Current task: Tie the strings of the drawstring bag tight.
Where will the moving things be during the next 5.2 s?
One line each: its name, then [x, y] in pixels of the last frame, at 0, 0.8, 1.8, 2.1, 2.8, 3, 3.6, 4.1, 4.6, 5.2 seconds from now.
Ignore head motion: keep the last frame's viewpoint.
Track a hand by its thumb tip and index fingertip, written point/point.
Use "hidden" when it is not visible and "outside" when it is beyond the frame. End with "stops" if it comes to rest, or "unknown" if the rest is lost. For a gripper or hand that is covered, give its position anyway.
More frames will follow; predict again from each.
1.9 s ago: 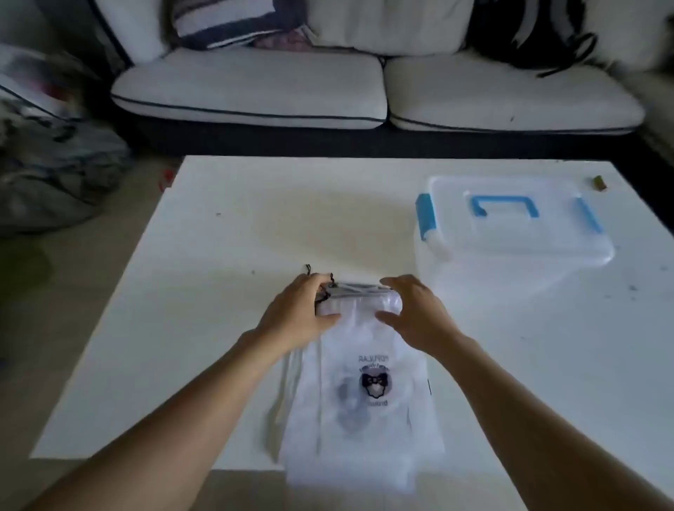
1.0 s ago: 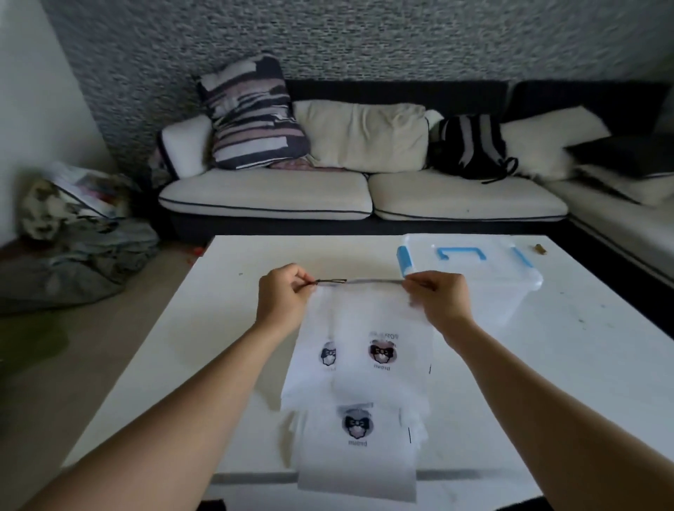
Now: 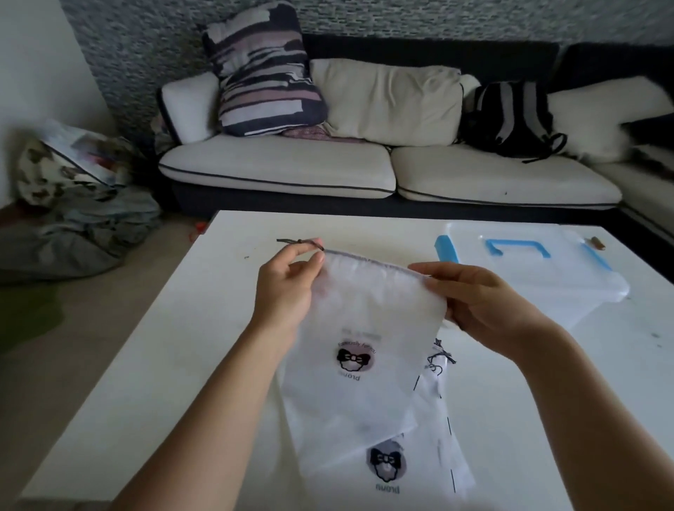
white drawstring bag with pink logo: [360, 348] [340, 321] [364, 355] [370, 363] [370, 367] [367, 344] [370, 366] [379, 321] [382, 338] [370, 360]
left hand: [320, 254]/[323, 246] [295, 238]/[299, 238] [329, 241]/[336, 252] [389, 267]/[397, 290] [380, 267]/[389, 298] [346, 252]/[372, 258] [353, 240]/[385, 248] [263, 237]/[282, 249] [364, 304]/[318, 230] [365, 293]/[351, 316]
right hand: [427, 284]/[410, 274] [449, 263]/[438, 267] [428, 243]/[414, 255] [389, 253]/[380, 231] [391, 273]/[385, 274] [392, 274]/[392, 281] [381, 259]/[365, 297] [459, 249]/[459, 254] [378, 323]/[391, 325] [395, 289]/[398, 295]

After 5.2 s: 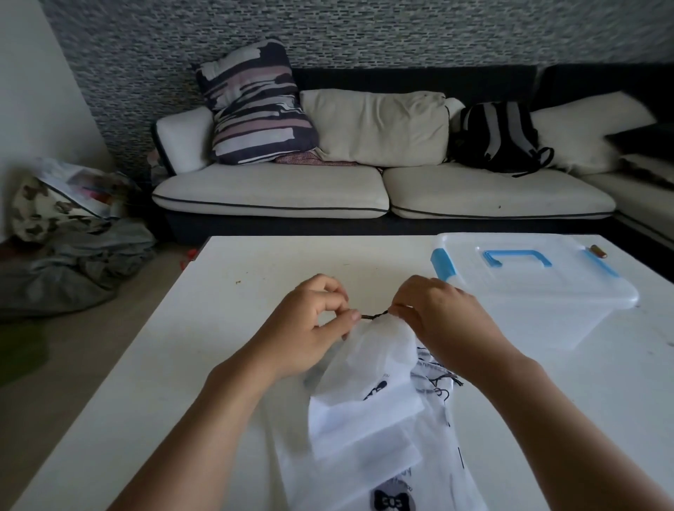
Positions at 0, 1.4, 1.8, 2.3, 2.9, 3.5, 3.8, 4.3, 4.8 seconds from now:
white drawstring bag with pink logo: [366, 385] [353, 404] [330, 408] [358, 389] [387, 401] [374, 386] [364, 389] [359, 386] [350, 362]
left hand: [357, 311]/[344, 336] [365, 297]/[372, 328] [363, 307]/[383, 320] [351, 297]/[363, 303] [386, 316]/[405, 343] [342, 290]/[373, 314] [342, 288]/[381, 312] [368, 288]/[383, 302] [369, 301]/[361, 284]
right hand: [390, 305]/[394, 311] [376, 304]/[375, 301] [387, 288]/[393, 300] [397, 310]/[403, 323] [377, 299]/[376, 307] [381, 307]/[378, 313] [373, 309]/[381, 323] [378, 305]/[376, 311] [382, 327]/[374, 321]

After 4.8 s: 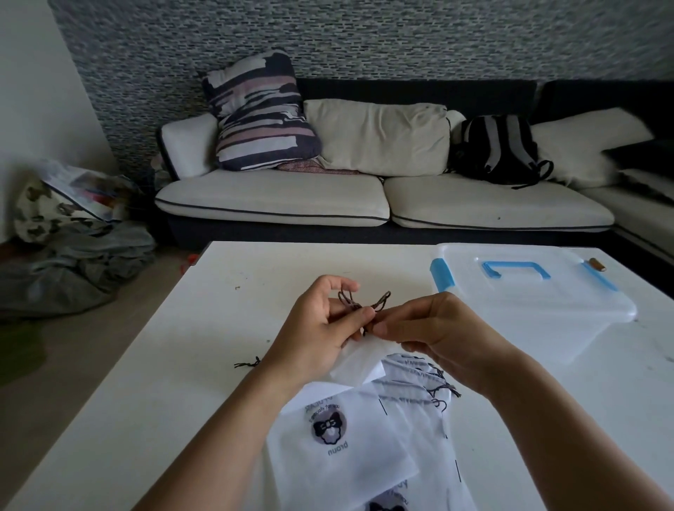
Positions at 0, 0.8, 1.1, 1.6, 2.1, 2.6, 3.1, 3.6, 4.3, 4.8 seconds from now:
white drawstring bag with pink logo: [348, 371] [348, 372] [352, 372] [366, 384] [360, 380] [355, 393] [359, 376] [360, 376] [370, 397] [369, 408]
left hand: [367, 310]/[360, 292] [368, 305]/[369, 299] [381, 317]/[382, 304] [381, 324]/[384, 310] [372, 314]/[376, 311] [367, 314]/[373, 312] [363, 302]/[369, 299] [369, 308]/[378, 301] [367, 312]/[377, 307] [368, 306]/[377, 298]
right hand: [380, 336]/[372, 329] [377, 324]/[370, 323] [378, 343]/[384, 335] [373, 343]/[366, 340] [382, 319]/[383, 322] [388, 309]/[386, 313] [374, 323]/[363, 320] [371, 323]/[374, 316] [364, 331]/[382, 324] [376, 323]/[378, 305]

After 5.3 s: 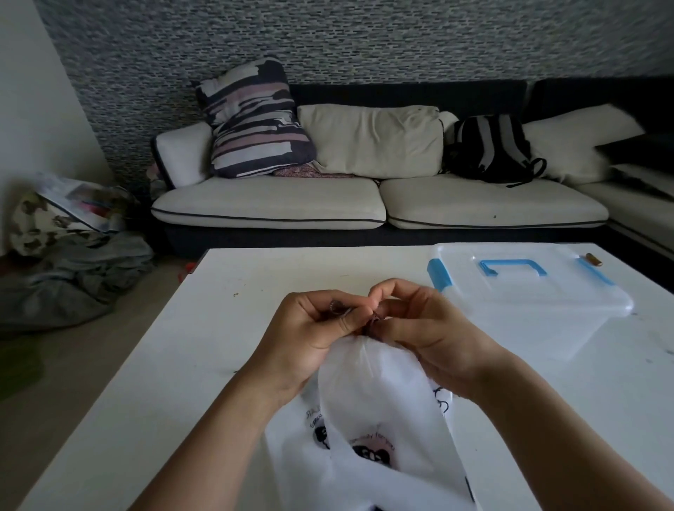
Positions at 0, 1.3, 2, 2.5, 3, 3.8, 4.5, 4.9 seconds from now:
white drawstring bag with pink logo: [381, 421] [354, 391] [360, 411] [387, 400] [378, 396] [394, 404] [401, 383] [407, 396]
right hand: [365, 334]/[362, 310] [366, 316]/[368, 289] [367, 322]/[354, 295] [382, 321]/[368, 293] [392, 310]/[380, 295] [376, 320]/[367, 335] [387, 309]/[378, 320] [380, 306]/[369, 311]

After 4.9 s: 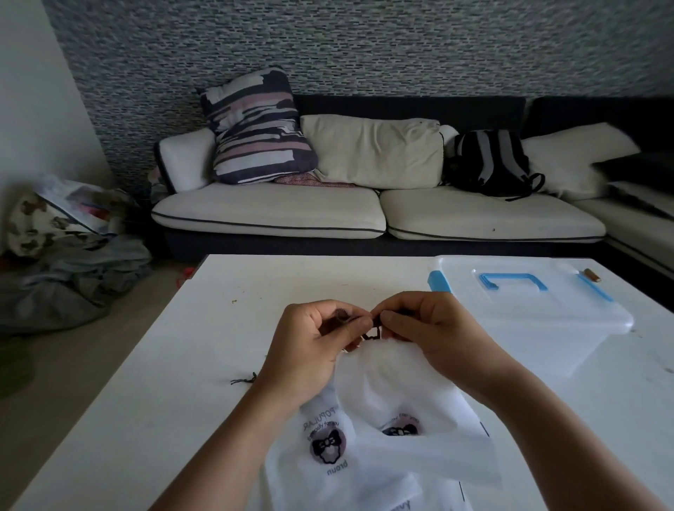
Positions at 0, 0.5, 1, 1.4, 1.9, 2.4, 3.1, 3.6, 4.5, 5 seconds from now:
white drawstring bag with pink logo: [409, 411] [398, 423] [389, 410] [390, 410] [381, 417] [398, 415] [394, 405] [398, 390] [388, 379] [400, 393]
left hand: [369, 322]/[372, 320] [370, 332]/[375, 332] [354, 322]/[361, 296] [359, 323]/[366, 318] [361, 323]/[367, 324] [372, 316]/[380, 330] [354, 322]/[341, 313] [362, 320]/[361, 302] [361, 322]/[379, 339] [370, 326]/[369, 323]
right hand: [383, 318]/[372, 322] [375, 337]/[373, 340] [381, 313]/[372, 324] [372, 311]/[363, 329] [370, 319]/[367, 338] [370, 315]/[364, 332] [377, 313]/[372, 331] stops

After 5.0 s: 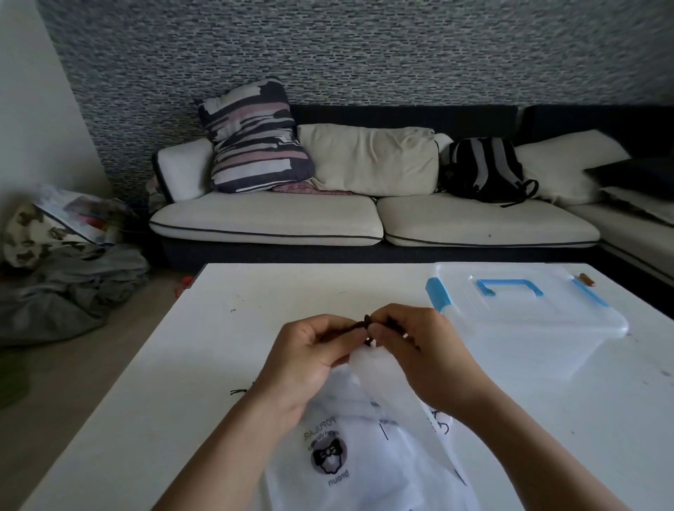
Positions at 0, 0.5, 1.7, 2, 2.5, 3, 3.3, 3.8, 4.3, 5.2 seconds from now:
white drawstring bag with pink logo: [400, 400] [405, 400] [404, 401] [398, 398] [398, 408] [399, 400] [405, 405] [411, 420] [369, 402] [406, 396]
left hand: [369, 335]/[369, 331] [353, 343]/[351, 323] [377, 337]/[366, 331] [379, 337]/[360, 335] [377, 331]/[366, 333] [363, 335]/[365, 348] [355, 335]/[360, 339] [344, 341]/[346, 350] [318, 313]/[322, 319] [335, 309]/[344, 309]
right hand: [374, 324]/[370, 339] [377, 316]/[370, 333] [378, 319]/[364, 331] [377, 325]/[364, 333] [373, 321]/[360, 330] [370, 326]/[362, 336] [378, 322]/[370, 334] [378, 331]/[375, 343] [388, 331]/[380, 315] [425, 316]/[418, 309]

